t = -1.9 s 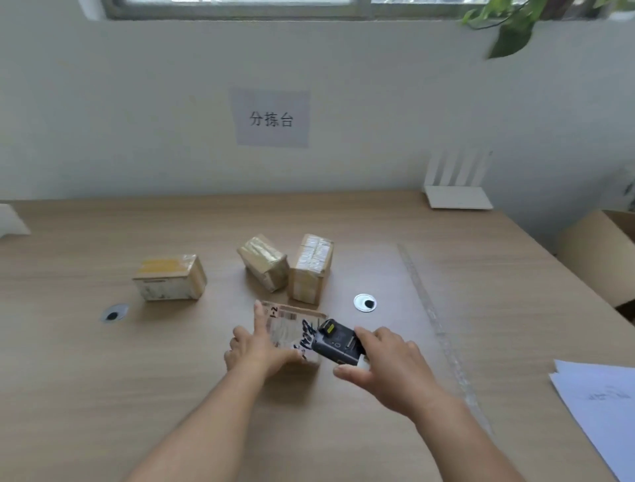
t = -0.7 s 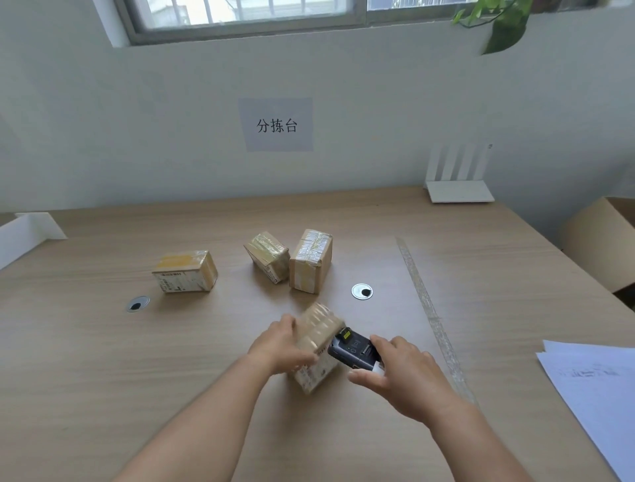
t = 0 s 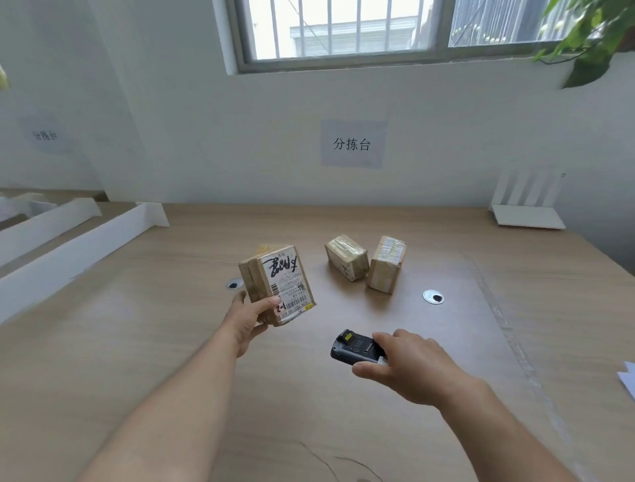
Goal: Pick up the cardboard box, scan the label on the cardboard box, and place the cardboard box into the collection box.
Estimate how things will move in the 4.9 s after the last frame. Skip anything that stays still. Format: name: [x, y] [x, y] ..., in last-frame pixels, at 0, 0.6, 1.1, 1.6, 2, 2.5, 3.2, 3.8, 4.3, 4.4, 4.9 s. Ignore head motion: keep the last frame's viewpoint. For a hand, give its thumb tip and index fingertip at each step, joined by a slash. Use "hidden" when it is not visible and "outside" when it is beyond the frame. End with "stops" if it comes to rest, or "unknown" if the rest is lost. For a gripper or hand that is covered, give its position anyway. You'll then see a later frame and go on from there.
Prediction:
black handheld barcode scanner: [358, 349] [361, 373] [366, 373] [291, 376] outside outside hidden hidden hidden hidden hidden
cardboard box with large black writing on its label: [278, 285] [262, 283] [262, 283] [169, 378] outside hidden hidden hidden hidden hidden hidden
left hand: [279, 303]/[262, 292] [268, 304]/[251, 286] [268, 305]/[247, 288] [198, 390]/[160, 378] outside unknown
right hand: [353, 361]/[374, 350] [357, 385]/[385, 383] [363, 394]/[388, 380] [291, 396]/[296, 353] outside/[107, 460] unknown

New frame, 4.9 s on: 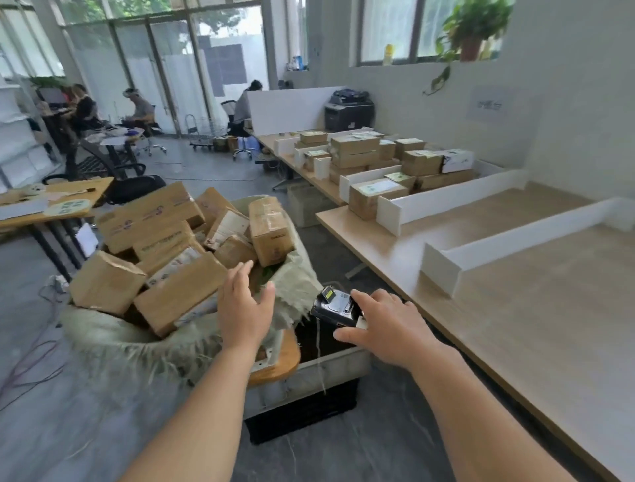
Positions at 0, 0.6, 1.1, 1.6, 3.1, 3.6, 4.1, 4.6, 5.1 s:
black handheld barcode scanner: [336, 308] outside outside outside outside outside outside outside outside
left hand: [274, 283]/[256, 263] [625, 393]/[578, 332] outside outside outside outside outside outside outside
right hand: [338, 326]/[355, 282] outside outside outside outside outside outside outside outside

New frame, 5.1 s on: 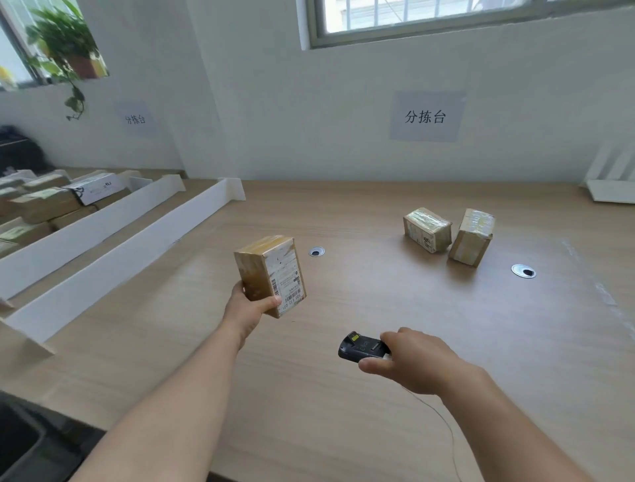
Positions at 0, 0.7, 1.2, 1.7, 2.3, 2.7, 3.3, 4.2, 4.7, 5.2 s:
black handheld barcode scanner: [364, 349] [348, 351] [342, 348] [282, 353] outside outside outside outside outside outside
cardboard box with orange-brown tape: [271, 275] [250, 263] [240, 270] [165, 348] outside outside outside outside outside hidden
left hand: [279, 300]/[257, 282] [258, 286]/[236, 269] [249, 292]/[225, 276] [181, 374]/[138, 360] outside unknown
right hand: [359, 358]/[385, 357] [343, 360]/[375, 362] [337, 366]/[364, 353] [274, 374]/[289, 334] outside outside outside outside outside outside

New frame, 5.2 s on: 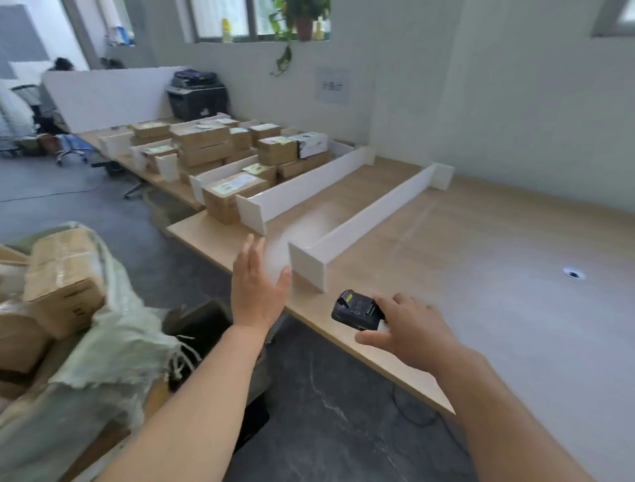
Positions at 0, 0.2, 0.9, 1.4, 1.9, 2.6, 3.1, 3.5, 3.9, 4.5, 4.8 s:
black handheld barcode scanner: [357, 311] [456, 336] outside outside outside outside outside outside outside outside outside
left hand: [285, 266]/[260, 237] [379, 288]/[354, 253] outside outside outside outside outside outside outside outside outside
right hand: [352, 328]/[369, 302] [453, 356]/[468, 327] outside outside outside outside outside outside outside outside outside

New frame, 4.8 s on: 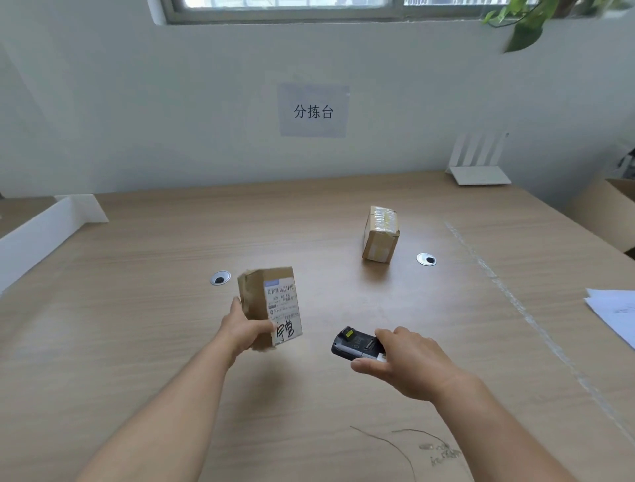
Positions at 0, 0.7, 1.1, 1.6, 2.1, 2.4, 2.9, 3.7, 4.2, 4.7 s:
black handheld barcode scanner: [357, 345] [349, 364] [359, 379] [366, 395] [368, 393] [353, 386] outside hidden hidden hidden
cardboard box with yellowish tape and blue-marked label: [271, 307] [227, 311] [220, 299] [212, 306] [208, 316] [190, 344] outside hidden hidden hidden
left hand: [275, 328]/[256, 307] [236, 346]/[206, 311] [232, 336]/[198, 302] [228, 343]/[187, 306] [226, 357]/[184, 318] [215, 379]/[165, 342] outside unknown
right hand: [351, 357]/[378, 352] [345, 378]/[372, 367] [357, 396]/[380, 381] [365, 416]/[396, 401] [373, 426]/[392, 393] [363, 423]/[366, 370] outside unknown

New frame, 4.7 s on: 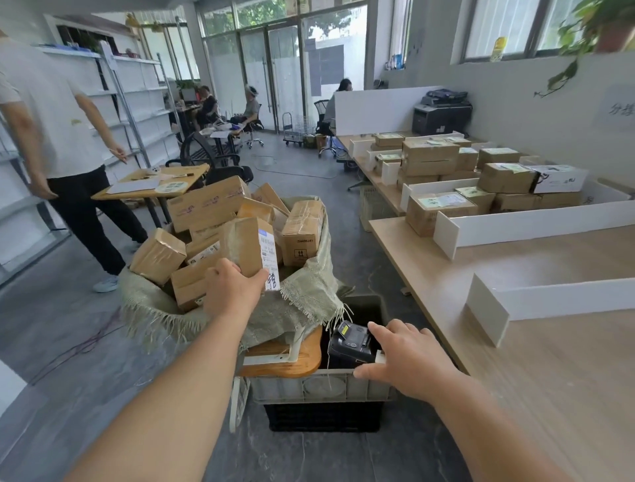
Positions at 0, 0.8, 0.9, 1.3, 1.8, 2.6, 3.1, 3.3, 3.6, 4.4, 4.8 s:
black handheld barcode scanner: [354, 345] [352, 319] [363, 327] [457, 403] outside hidden hidden hidden hidden hidden hidden
cardboard box with yellowish tape and blue-marked label: [251, 254] [267, 249] [269, 255] [269, 255] hidden hidden hidden hidden hidden hidden hidden
left hand: [265, 267]/[236, 271] [298, 249]/[288, 241] [316, 256]/[310, 247] [410, 329]/[403, 302] outside unknown
right hand: [349, 362]/[364, 310] [346, 334]/[371, 295] [353, 341]/[381, 303] [441, 416]/[479, 383] outside unknown

